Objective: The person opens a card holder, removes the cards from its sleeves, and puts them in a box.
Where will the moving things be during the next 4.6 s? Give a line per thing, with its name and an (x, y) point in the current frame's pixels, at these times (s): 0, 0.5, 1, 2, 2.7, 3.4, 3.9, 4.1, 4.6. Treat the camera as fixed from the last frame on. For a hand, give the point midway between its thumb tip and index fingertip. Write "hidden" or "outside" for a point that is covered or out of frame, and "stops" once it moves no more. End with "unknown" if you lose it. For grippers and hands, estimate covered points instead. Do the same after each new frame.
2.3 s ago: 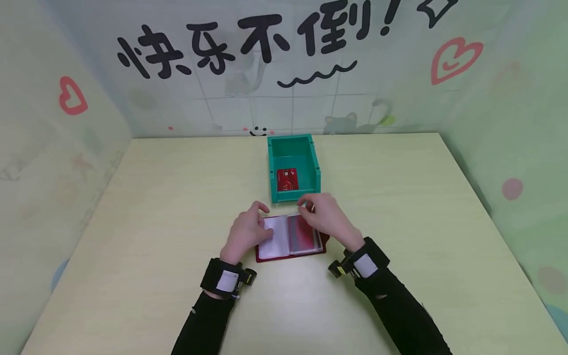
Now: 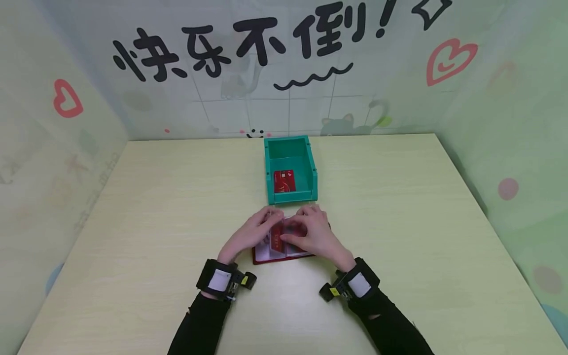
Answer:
red VIP card: (278, 237) (273, 236) (272, 237) (273, 236) (275, 236) (277, 236) (290, 234) (301, 219) (293, 176)
left hand: (279, 214) (262, 229) stops
right hand: (281, 230) (279, 237) (278, 229) (280, 232) (277, 223) (280, 232) (294, 226) (303, 211) (295, 167)

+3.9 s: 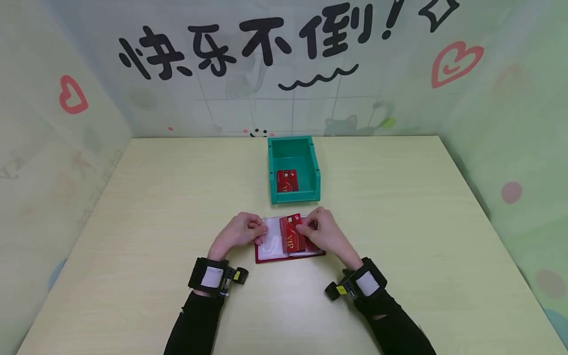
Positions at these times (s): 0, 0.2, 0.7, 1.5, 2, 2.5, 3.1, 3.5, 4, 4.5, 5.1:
red VIP card: (293, 234) (304, 220) (296, 176) (286, 181) stops
red VIP card: hidden hidden (303, 235) (303, 235) (303, 235) (303, 235) (303, 234) (284, 233) (276, 236) (278, 237) (281, 239)
left hand: (264, 229) (263, 229) (264, 229) (264, 230) (267, 224) (298, 234) (297, 231) (288, 214) (268, 226) (266, 232) (267, 232)
right hand: (297, 226) (306, 211) (299, 168) (286, 182) (290, 194) (306, 210) (307, 219) (304, 221) (298, 226) (285, 225) (282, 222)

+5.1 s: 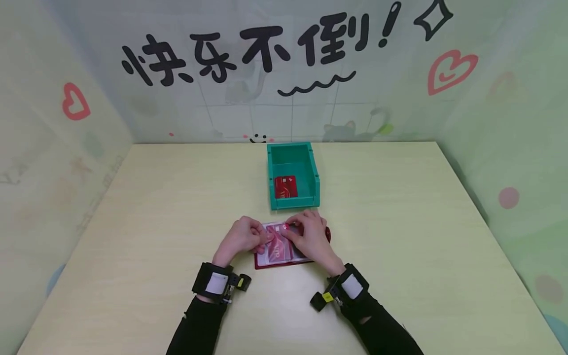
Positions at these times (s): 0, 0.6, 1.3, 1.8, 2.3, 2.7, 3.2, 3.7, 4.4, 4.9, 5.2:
red VIP card: (280, 243) (280, 241) (291, 241) (297, 223) (294, 188) (289, 182) (284, 187) stops
left hand: (266, 236) (266, 236) (265, 236) (263, 235) (263, 234) (263, 235) (264, 235) (264, 232) (297, 239) stops
right hand: (281, 226) (284, 230) (293, 229) (297, 212) (294, 176) (289, 172) (285, 186) (284, 185) (308, 214) (310, 223) (310, 226)

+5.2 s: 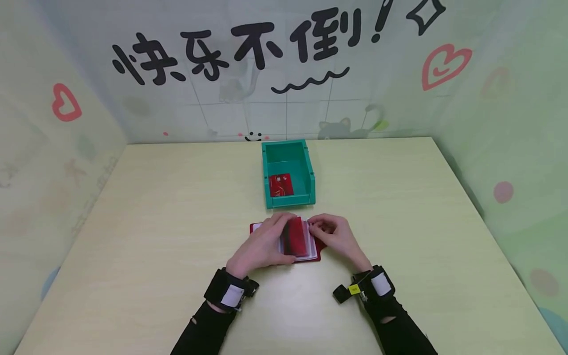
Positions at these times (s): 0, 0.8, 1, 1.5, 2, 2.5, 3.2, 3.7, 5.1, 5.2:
red VIP card: (295, 237) (270, 238) (268, 239) (271, 241) (272, 240) (273, 240) (288, 238) (293, 217) (280, 185) (280, 186)
left hand: (292, 236) (261, 215) (259, 225) (258, 234) stops
right hand: (305, 224) (300, 227) (297, 230) (282, 236) (275, 232) (278, 231) (290, 227) (294, 208) (280, 178) (280, 179)

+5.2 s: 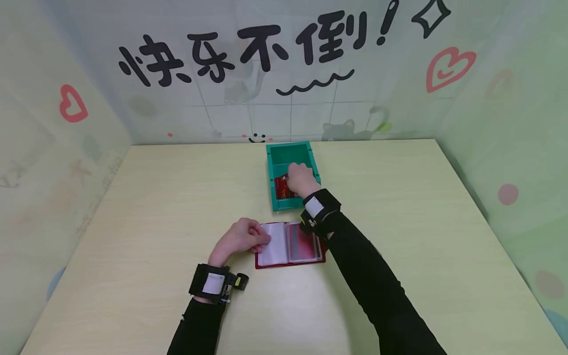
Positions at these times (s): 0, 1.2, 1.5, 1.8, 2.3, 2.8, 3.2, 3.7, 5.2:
red VIP card: (303, 242) (303, 242) (303, 239) (302, 239) (303, 239) (303, 240) (302, 239) (298, 238) (278, 242)
left hand: (265, 237) (295, 237) (297, 240) (296, 239) (297, 239) (293, 237) (293, 237) (293, 238) (263, 240)
right hand: (285, 179) (302, 217) (307, 221) (308, 225) (308, 227) (308, 226) (308, 226) (305, 228) (282, 231)

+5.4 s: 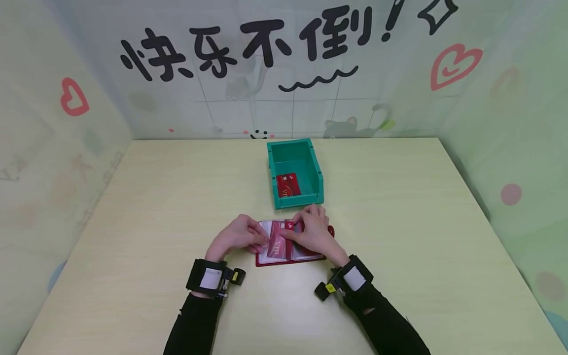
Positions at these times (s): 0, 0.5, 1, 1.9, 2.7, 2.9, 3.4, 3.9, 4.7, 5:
red VIP card: (280, 240) (286, 239) (298, 236) (292, 187) stops
left hand: (265, 237) (265, 237) (266, 237) (265, 238) (265, 238) (265, 239) (265, 230) (269, 228) (299, 238) (298, 238)
right hand: (284, 228) (289, 229) (298, 222) (291, 168) (286, 172) (285, 173) (288, 183) (305, 213) (310, 220) (309, 219)

